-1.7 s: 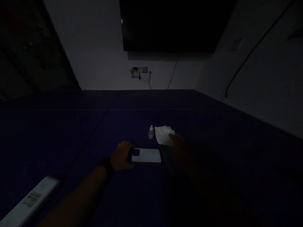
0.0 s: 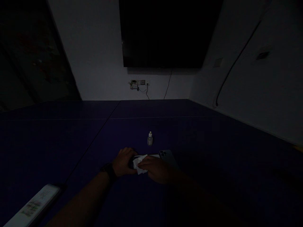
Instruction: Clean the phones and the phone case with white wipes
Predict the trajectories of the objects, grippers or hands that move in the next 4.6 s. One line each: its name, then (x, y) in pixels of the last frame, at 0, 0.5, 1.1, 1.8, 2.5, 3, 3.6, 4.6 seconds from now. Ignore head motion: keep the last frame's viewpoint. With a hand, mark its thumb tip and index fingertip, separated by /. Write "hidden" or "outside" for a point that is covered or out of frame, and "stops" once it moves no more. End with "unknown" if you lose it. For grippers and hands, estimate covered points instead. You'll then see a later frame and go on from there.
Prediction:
right hand: (149, 173)/(136, 171) (150, 179)/(139, 170) (142, 184)/(136, 170) (144, 178)/(138, 170) (144, 181)/(139, 170) (143, 182)/(138, 171) (144, 177)/(139, 168) (145, 172)/(141, 163)

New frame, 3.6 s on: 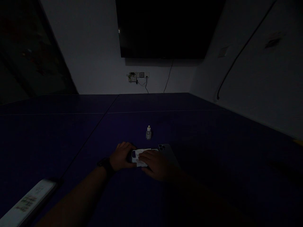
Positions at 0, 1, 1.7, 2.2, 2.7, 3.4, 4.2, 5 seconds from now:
white wipe: (142, 158) (142, 154) (145, 155) (143, 157) (144, 156) (145, 158) (142, 144) (143, 150)
left hand: (137, 166)/(136, 152) (137, 167)/(137, 152) (138, 167)/(137, 151) (138, 167)/(137, 151) (138, 168)/(137, 151) (138, 168)/(137, 152) (138, 145)/(136, 141) (138, 153)/(138, 151)
right hand: (142, 171)/(137, 162) (143, 166)/(139, 158) (143, 165)/(140, 158) (143, 172)/(139, 156) (146, 173)/(140, 162) (151, 155)/(154, 154) (150, 146)/(149, 139) (148, 150)/(148, 149)

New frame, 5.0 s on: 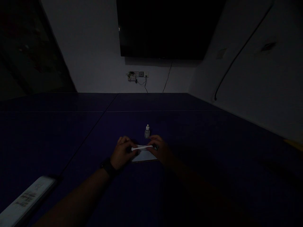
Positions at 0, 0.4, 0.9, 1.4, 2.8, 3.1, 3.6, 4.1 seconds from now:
white wipe: (142, 148) (154, 144) (139, 153) (141, 151) stops
left hand: (137, 151)/(136, 149) (141, 165)/(139, 145) (141, 166)/(139, 147) stops
right hand: (147, 148)/(147, 147) (152, 146)/(148, 143) (141, 165)/(139, 159) (141, 164)/(140, 156) (141, 168)/(138, 156) stops

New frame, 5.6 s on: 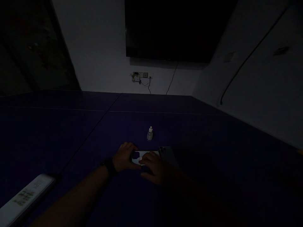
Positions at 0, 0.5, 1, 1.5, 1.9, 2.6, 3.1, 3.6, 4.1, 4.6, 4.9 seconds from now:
white wipe: (143, 161) (142, 162) (143, 160) (145, 159) (147, 154) (143, 161) (146, 158) (149, 159) (145, 154) stops
right hand: (141, 177)/(139, 166) (142, 176)/(140, 167) (144, 173)/(142, 165) (144, 173)/(143, 164) (144, 175)/(140, 164) (146, 172)/(141, 166) (147, 169)/(143, 162) (148, 164)/(149, 160) (143, 170)/(142, 159) stops

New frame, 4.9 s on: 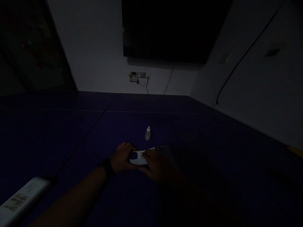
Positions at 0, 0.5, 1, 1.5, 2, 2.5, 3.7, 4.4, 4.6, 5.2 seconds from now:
white wipe: (144, 153) (144, 154) (143, 157) (147, 158) (150, 157) (150, 154) (146, 158) (148, 156) (147, 156) (151, 155)
right hand: (140, 169)/(142, 160) (143, 169)/(140, 161) (146, 162)/(140, 161) (150, 158)/(144, 160) (157, 166)/(146, 163) (159, 167)/(147, 160) (149, 166)/(144, 164) (151, 165)/(144, 163) (150, 166)/(144, 164) (154, 164)/(145, 161)

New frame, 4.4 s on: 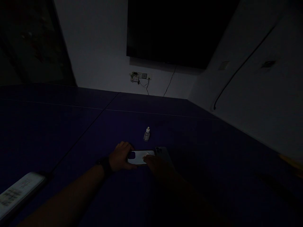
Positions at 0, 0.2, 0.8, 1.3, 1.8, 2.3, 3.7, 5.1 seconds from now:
right hand: (148, 166)/(142, 163) (148, 166)/(142, 164) (151, 164)/(143, 161) (154, 162)/(146, 158) (156, 160)/(147, 157) (155, 164)/(145, 162) unknown

